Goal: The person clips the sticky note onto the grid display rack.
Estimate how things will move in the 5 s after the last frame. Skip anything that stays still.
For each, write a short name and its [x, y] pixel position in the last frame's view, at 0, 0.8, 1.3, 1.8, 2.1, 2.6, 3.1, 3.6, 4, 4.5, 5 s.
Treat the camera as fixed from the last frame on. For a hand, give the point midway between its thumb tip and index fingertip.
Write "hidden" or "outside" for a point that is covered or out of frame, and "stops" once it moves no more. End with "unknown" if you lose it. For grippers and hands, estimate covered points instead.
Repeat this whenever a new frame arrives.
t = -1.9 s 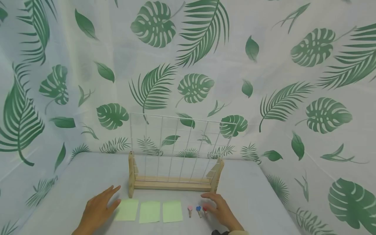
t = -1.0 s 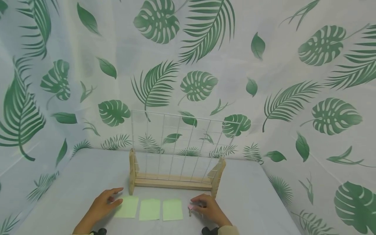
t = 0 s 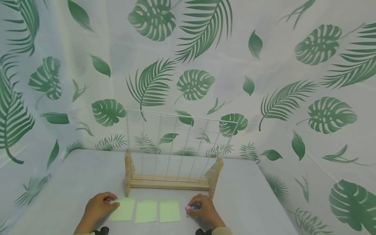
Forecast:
light green sticky note: [123, 210] [122, 208] [121, 208] [121, 204] [120, 202] [119, 200] [120, 197] [120, 194] [122, 189] [123, 183] [127, 179]
pink heart wooden clip: [188, 210] [190, 207] [193, 203] [194, 196] [194, 192] [195, 188] [195, 185] [193, 181] [192, 180] [190, 176] [189, 173]
left hand: [125, 201] [122, 199] [120, 199] [120, 195] [120, 192] [120, 188] [120, 185] [122, 182] [123, 177] [123, 172] [127, 166]
right hand: [194, 208] [196, 204] [199, 199] [199, 192] [199, 190] [199, 185] [199, 182] [198, 179] [197, 177] [195, 174] [194, 170]

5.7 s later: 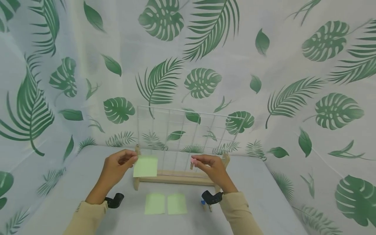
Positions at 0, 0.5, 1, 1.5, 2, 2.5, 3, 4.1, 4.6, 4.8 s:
light green sticky note: [146, 166] [146, 163] [146, 160] [148, 156] [150, 152] [152, 148] [153, 145] [157, 139] [157, 137] [158, 135]
pink heart wooden clip: [193, 163] [190, 159] [187, 158] [185, 152] [184, 147] [182, 144] [181, 141] [179, 133] [176, 131] [173, 131]
left hand: [144, 155] [145, 152] [145, 149] [147, 144] [149, 140] [151, 137] [151, 134] [155, 128] [155, 125] [156, 124]
right hand: [198, 160] [197, 157] [193, 156] [190, 150] [191, 146] [189, 143] [187, 139] [184, 130] [182, 129] [180, 129]

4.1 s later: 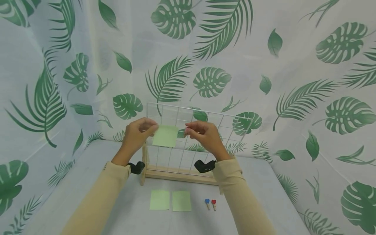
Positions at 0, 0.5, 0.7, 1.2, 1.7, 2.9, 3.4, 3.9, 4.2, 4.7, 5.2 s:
light green sticky note: [165, 136] [165, 134] [166, 133] [166, 131] [166, 129] [166, 125] stops
pink heart wooden clip: [187, 131] [184, 129] [182, 129] [178, 125] [176, 120] [170, 116] stops
left hand: [164, 125] [164, 123] [164, 122] [165, 120] [165, 119] [165, 118] [164, 118] [163, 118] [162, 119] [165, 128] [168, 134]
right hand: [193, 129] [190, 128] [188, 128] [185, 123] [184, 118] [176, 114] [183, 114] [187, 119] [188, 123] [189, 130] [193, 138]

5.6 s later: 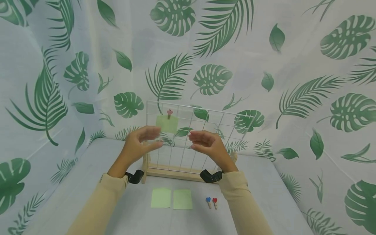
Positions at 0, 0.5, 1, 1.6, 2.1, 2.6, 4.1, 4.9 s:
left hand: [167, 136] [167, 142] [168, 148] [170, 152] [171, 154] [172, 157] [171, 170] [169, 175]
right hand: [197, 140] [203, 148] [205, 153] [208, 158] [209, 160] [210, 163] [213, 173] [217, 176]

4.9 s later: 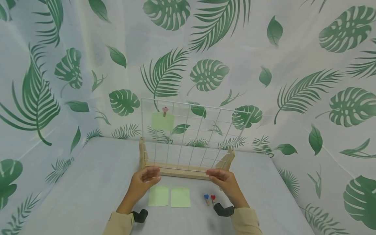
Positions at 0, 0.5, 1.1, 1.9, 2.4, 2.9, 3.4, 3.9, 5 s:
blue heart wooden clip: [207, 198] [207, 198] [207, 198] [207, 198] [207, 198] [207, 198] [207, 198] [208, 200] [211, 190]
left hand: [166, 173] [165, 176] [166, 179] [163, 180] [161, 182] [160, 185] stops
right hand: [214, 174] [214, 177] [214, 180] [214, 188] [213, 192] [214, 195] [213, 197] [214, 198] [216, 188]

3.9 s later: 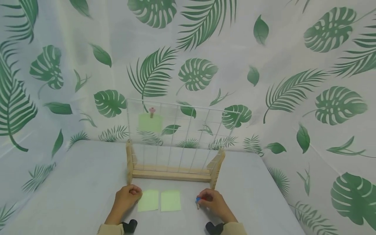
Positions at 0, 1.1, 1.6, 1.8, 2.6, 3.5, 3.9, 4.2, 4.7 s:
light green sticky note: [149, 200] [150, 201] [146, 199] [146, 195] [147, 190] [151, 185] [154, 181] [157, 180] [159, 177]
blue heart wooden clip: [198, 202] [201, 191] [202, 188] [202, 186] [203, 183] [204, 179] [203, 178] [202, 176] [201, 173]
left hand: [148, 192] [149, 191] [146, 188] [146, 184] [147, 180] [151, 174] [154, 170] [157, 167] [159, 164]
right hand: [205, 199] [206, 189] [207, 185] [208, 183] [209, 180] [209, 176] [209, 176] [207, 174] [207, 171]

